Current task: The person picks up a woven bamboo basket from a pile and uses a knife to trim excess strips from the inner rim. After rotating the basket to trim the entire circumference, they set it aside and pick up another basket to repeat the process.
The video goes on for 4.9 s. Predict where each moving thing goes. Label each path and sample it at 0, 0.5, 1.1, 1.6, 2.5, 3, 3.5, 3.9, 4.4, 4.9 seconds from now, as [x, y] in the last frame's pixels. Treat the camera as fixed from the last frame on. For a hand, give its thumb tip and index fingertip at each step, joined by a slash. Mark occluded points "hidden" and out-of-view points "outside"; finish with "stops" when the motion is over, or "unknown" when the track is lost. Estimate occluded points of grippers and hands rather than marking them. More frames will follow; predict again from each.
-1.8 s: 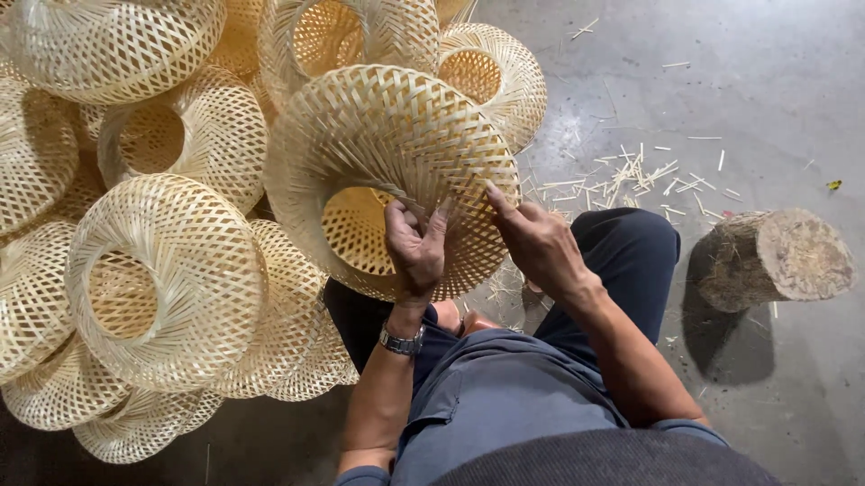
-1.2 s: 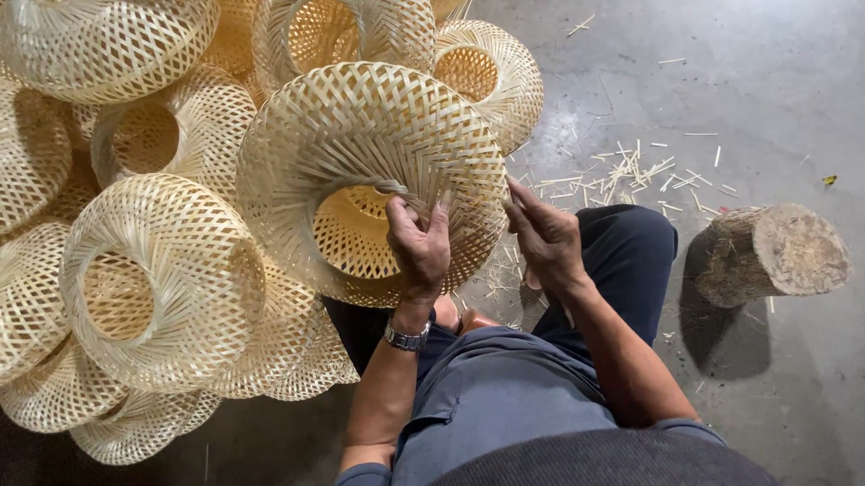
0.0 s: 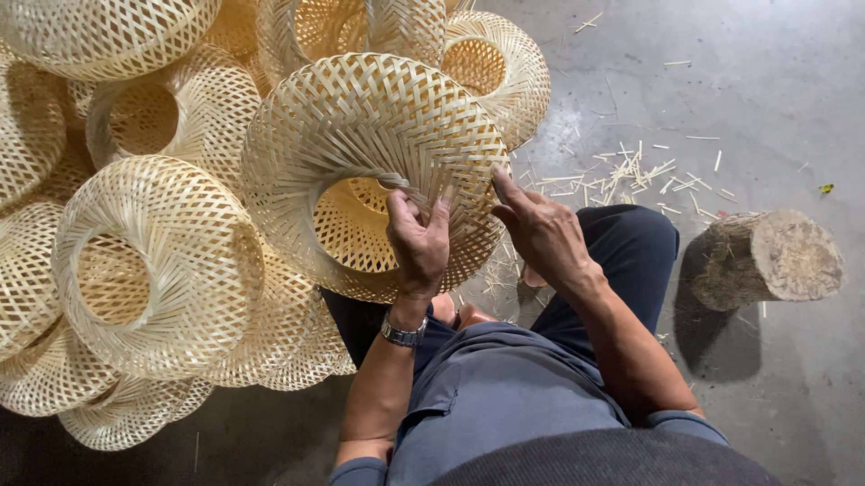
round woven bamboo basket: [376, 175] [382, 167] [450, 126] [444, 152] [426, 133] [412, 165] [397, 173] [388, 168] [421, 161] [445, 151]
long dark knife: hidden hidden [575, 250] [569, 250] [575, 257] [575, 273] [572, 265] [570, 259] [566, 251] [572, 247]
left hand: [447, 194]/[426, 196] [448, 198]/[429, 193] [462, 156]/[452, 145] [462, 148]/[454, 149] [464, 142]/[461, 145] [434, 131]/[424, 156] [428, 129]/[427, 152] [431, 147]/[432, 165] [459, 165]/[457, 153] [479, 164]/[461, 159]
right hand: [494, 213]/[500, 166] [510, 200]/[511, 166] [547, 201]/[555, 171] [531, 201]/[543, 179] [533, 177]/[543, 159] [569, 191]/[553, 186] [488, 216]/[501, 163] [511, 193]/[518, 141] [519, 209]/[528, 182] [536, 199]/[551, 167]

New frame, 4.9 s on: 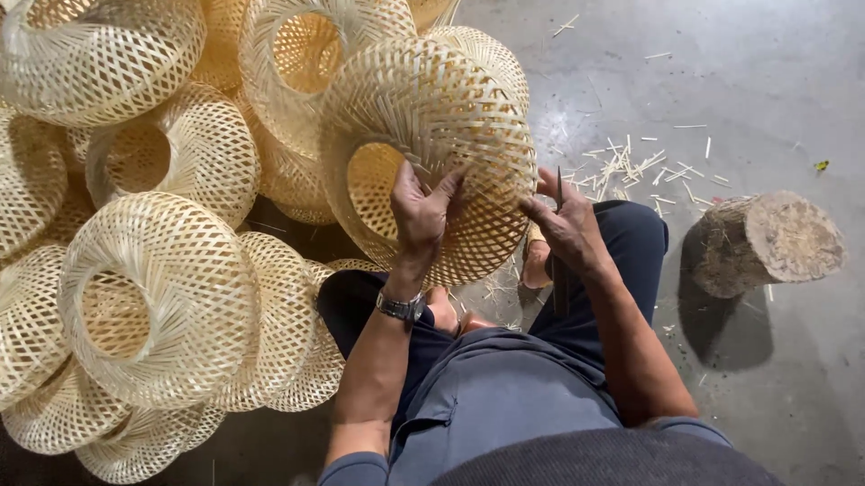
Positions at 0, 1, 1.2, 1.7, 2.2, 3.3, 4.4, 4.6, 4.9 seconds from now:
round woven bamboo basket: [427, 162] [421, 158] [423, 158] [410, 142] [399, 157] [413, 150] [409, 138] [400, 118] [415, 77]
long dark knife: [560, 246] hidden hidden hidden hidden [541, 278] [559, 237] [565, 234] [554, 244]
left hand: [460, 172]/[443, 168] [422, 175]/[412, 160] [424, 179]/[414, 166] [429, 181]/[412, 181] [421, 179]/[406, 172] [416, 144]/[403, 159] [460, 242]/[447, 209] [452, 235]/[444, 213] [433, 219]/[443, 197]
right hand: [520, 201]/[533, 169] [540, 199]/[541, 162] [530, 207]/[531, 162] [522, 208]/[515, 170] [534, 177]/[536, 150] [534, 219]/[519, 219] [498, 170]/[535, 113] [515, 172]/[551, 106] [581, 167]/[533, 173]

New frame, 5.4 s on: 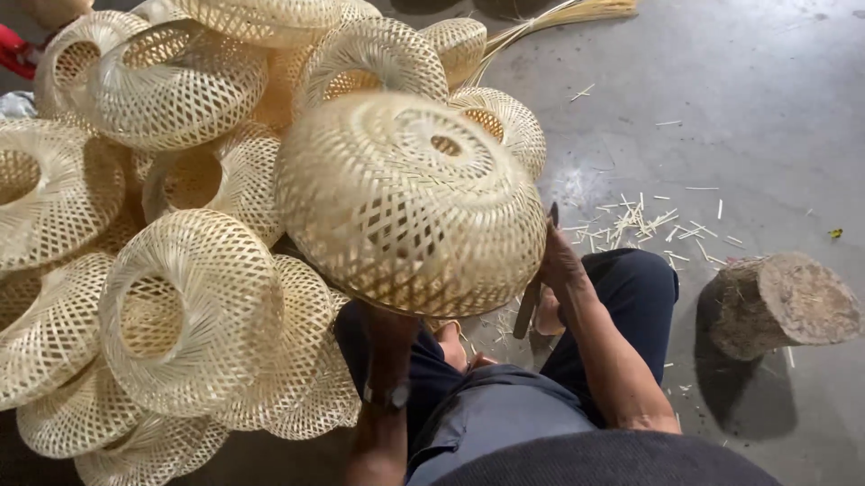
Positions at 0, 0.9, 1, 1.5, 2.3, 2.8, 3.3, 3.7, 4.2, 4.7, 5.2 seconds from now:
round woven bamboo basket: [411, 203] [370, 251] [365, 254] [368, 251] [385, 233] [366, 227] [372, 237] [379, 252] [379, 242] [388, 250] [423, 234]
long dark knife: [537, 273] [497, 290] [495, 289] [500, 295] [535, 310] [505, 315] [504, 313] [526, 308] [511, 307] [526, 316] [540, 326]
left hand: [409, 293]/[401, 263] [306, 336]/[297, 331] [298, 336]/[280, 335] [428, 279]/[376, 275] [431, 276]/[376, 262] [449, 276]/[385, 263] [451, 279]/[392, 271] [449, 282]/[389, 280] [447, 281]/[382, 267] [449, 294]/[391, 283] [440, 277]/[398, 264]
right hand: [547, 216]/[522, 216] [462, 258]/[462, 224] [461, 261]/[462, 225] [465, 270]/[471, 229] [538, 260]/[519, 253] [463, 277]/[472, 231] [461, 267]/[467, 227] [492, 250]/[491, 219] [472, 277]/[479, 230] [492, 260]/[489, 227] [506, 285]/[506, 248]

